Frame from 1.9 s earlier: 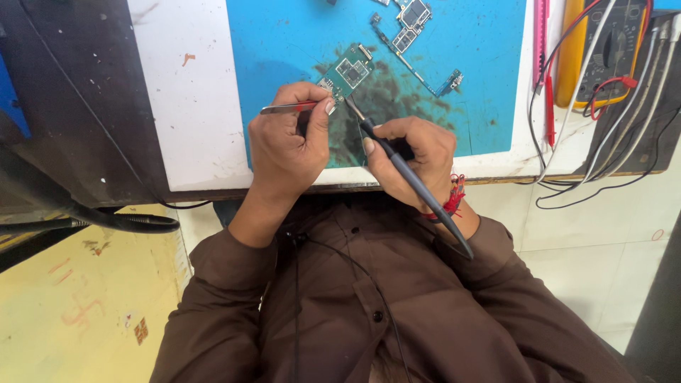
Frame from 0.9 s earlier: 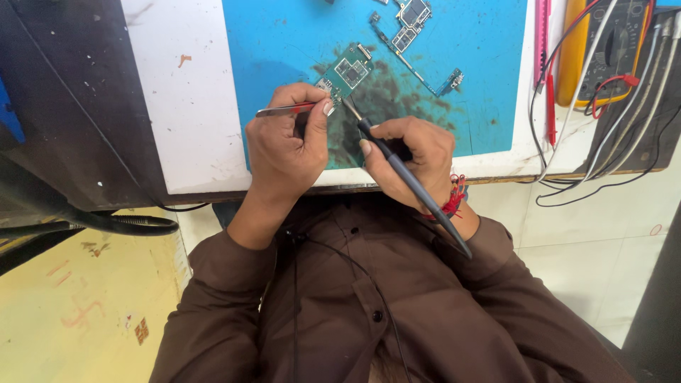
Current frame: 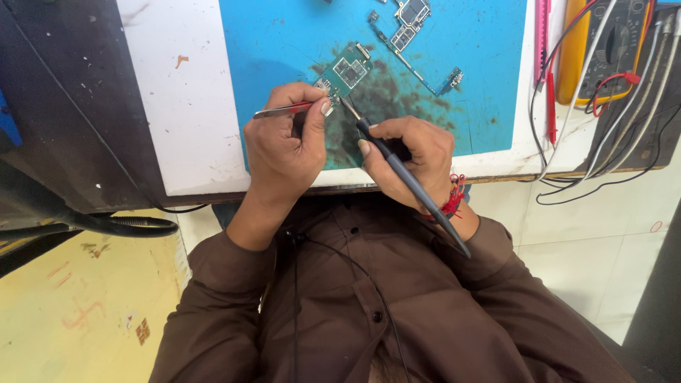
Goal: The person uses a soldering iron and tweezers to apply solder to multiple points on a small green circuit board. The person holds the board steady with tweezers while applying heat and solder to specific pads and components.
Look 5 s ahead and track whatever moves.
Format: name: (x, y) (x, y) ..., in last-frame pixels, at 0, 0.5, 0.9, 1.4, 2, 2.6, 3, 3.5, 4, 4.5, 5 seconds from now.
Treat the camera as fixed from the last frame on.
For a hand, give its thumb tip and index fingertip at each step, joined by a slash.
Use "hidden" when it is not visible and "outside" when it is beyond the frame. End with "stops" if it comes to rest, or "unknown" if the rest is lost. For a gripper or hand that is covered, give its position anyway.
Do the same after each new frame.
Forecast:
red and silver tweezers: (293, 109) (294, 108) (294, 109) (295, 109) (293, 108) (287, 109) (276, 52) (306, 128) stops
left hand: (323, 99)/(319, 95) (323, 99)/(319, 95) (325, 99)/(320, 95) (325, 99)/(319, 93) (325, 99)/(320, 95) (318, 101)/(314, 86) (281, 78)/(262, 42) (410, 215)/(404, 189) (428, 213)/(422, 186) (420, 209)/(416, 185) (435, 231)/(433, 206)

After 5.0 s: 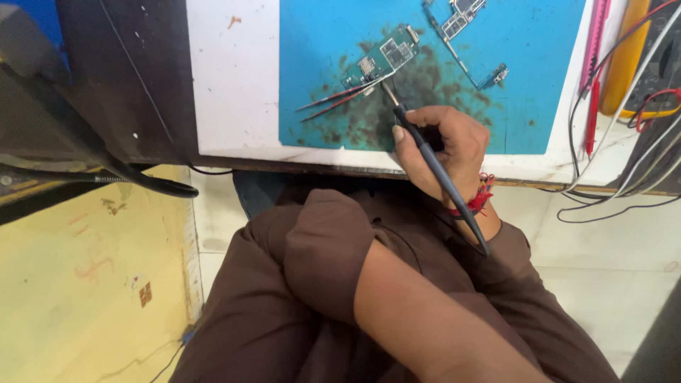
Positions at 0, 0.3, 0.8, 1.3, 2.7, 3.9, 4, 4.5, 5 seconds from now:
black soldering iron: (435, 167) (422, 184) (441, 170) stops
red and silver tweezers: (345, 96) (345, 96) (345, 96) (354, 94) (341, 78) stops
left hand: (469, 230)/(471, 203) (479, 232)/(484, 208) (495, 223)/(506, 201) (354, 113)/(344, 83) (367, 71)/(355, 53) (366, 73)/(361, 59) stops
right hand: (402, 126)/(416, 117) (386, 146)/(398, 134) (408, 127)/(421, 116) (402, 126)/(414, 115) (402, 130)/(415, 119) stops

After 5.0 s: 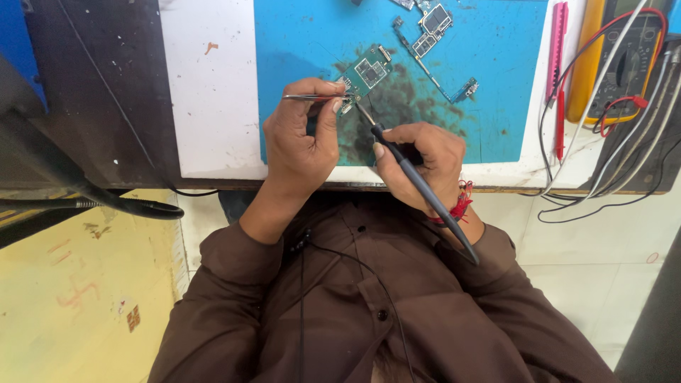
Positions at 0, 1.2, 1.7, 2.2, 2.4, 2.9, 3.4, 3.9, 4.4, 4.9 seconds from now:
red and silver tweezers: (316, 97) (317, 98) (317, 98) (318, 99) (318, 99) (326, 105) (311, 115) (317, 94) stops
left hand: (339, 93)/(335, 79) (340, 93)/(334, 80) (343, 91)/(335, 76) (339, 94)/(334, 80) (338, 98)/(333, 86) (339, 107)/(335, 85) (336, 114)/(328, 102) (346, 93)/(337, 85) stops

